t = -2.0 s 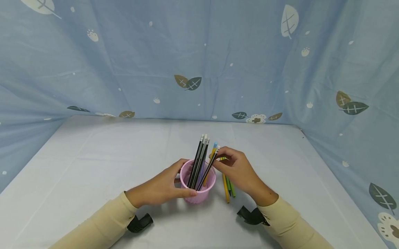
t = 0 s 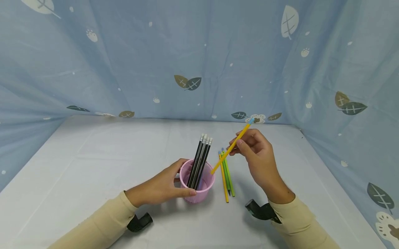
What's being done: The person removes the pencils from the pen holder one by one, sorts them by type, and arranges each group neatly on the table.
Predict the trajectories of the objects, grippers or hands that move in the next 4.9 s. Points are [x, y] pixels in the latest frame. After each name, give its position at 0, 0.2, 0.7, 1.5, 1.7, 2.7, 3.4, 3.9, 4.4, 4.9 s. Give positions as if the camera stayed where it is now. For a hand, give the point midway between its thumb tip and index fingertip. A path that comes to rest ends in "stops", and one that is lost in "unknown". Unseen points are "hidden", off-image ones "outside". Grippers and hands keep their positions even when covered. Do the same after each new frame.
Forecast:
yellow pencil with blue eraser: hidden [234, 146] [227, 149] [231, 158] [232, 161] [232, 170] [231, 172] [231, 173] [231, 175] [232, 181]
right hand: [236, 139] [239, 135] [237, 134] [229, 144] [229, 146] [228, 155] [227, 159] [226, 160] [225, 160] [225, 156]

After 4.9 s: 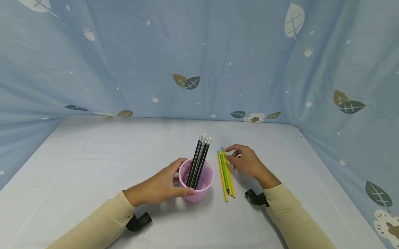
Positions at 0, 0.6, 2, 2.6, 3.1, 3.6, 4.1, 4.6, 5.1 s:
purple pencil with orange eraser: [199, 182] [199, 182] [202, 170] [203, 166] [214, 155] [222, 150] [233, 145] [235, 148] [233, 154]
right hand: [224, 155] [216, 150] [202, 157] [205, 158] [217, 148] [229, 138] [242, 129] [239, 130] [232, 138]

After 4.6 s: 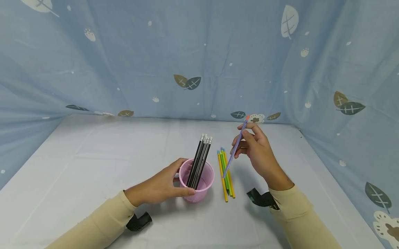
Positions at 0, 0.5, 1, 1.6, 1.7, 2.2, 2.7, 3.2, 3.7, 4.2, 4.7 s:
purple pencil with orange eraser: [236, 147] [233, 154] [233, 158] [233, 166] [233, 167] [232, 170] [231, 171] [228, 155] stops
right hand: [240, 129] [232, 138] [231, 145] [228, 155] [228, 155] [226, 158] [226, 158] [224, 154] [215, 158] [205, 168] [200, 172]

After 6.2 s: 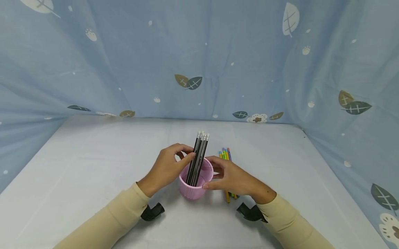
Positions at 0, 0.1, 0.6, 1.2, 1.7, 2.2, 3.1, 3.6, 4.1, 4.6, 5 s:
black striped pencil: [193, 158] [192, 158] [188, 153] hidden [161, 136] [164, 152] [165, 166] [165, 170] [164, 173] stops
left hand: [194, 155] [194, 155] [192, 151] [174, 130] [160, 122] [168, 137] [168, 152] [168, 155] [167, 159] stops

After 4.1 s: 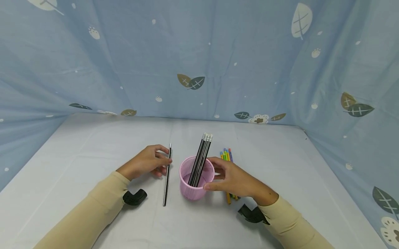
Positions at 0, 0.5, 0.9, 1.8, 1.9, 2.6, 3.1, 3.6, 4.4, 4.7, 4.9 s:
black striped pencil: [168, 174] [167, 176] [167, 176] [164, 186] stops
left hand: [168, 159] [168, 161] [168, 159] [173, 147] [178, 144] [195, 148] [198, 154] [198, 156] [196, 157] stops

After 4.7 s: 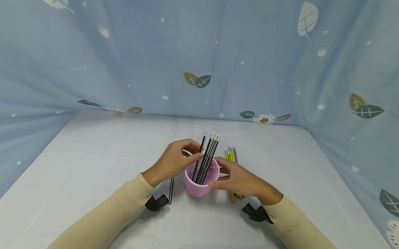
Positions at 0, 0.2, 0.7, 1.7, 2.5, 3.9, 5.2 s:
black striped pencil: [199, 156] [199, 155] [198, 152] [185, 137] [170, 150] [170, 169] [170, 175]
left hand: [201, 154] [201, 153] [200, 148] [185, 127] [170, 133] [169, 152] [170, 152]

